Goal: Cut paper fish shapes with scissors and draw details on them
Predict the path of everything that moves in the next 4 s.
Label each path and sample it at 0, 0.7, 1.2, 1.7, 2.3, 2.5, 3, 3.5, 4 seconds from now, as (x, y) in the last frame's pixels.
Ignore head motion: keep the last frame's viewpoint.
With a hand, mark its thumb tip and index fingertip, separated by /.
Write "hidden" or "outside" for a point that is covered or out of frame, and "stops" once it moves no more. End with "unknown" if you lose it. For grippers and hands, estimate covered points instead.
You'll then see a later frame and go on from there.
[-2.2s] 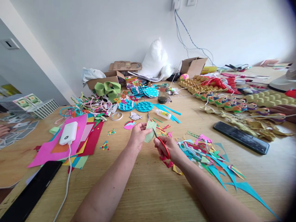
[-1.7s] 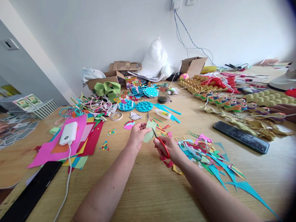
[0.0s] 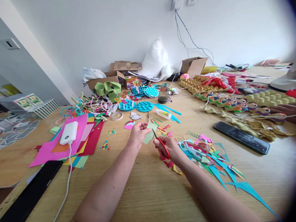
right hand: (150, 141)/(158, 147) (152, 139)/(156, 149) (151, 141)/(156, 148) (151, 140)/(158, 147) (151, 140)/(158, 147) (150, 141)/(157, 148) (151, 140)/(156, 149) (157, 136)/(155, 147) (159, 136)/(155, 147)

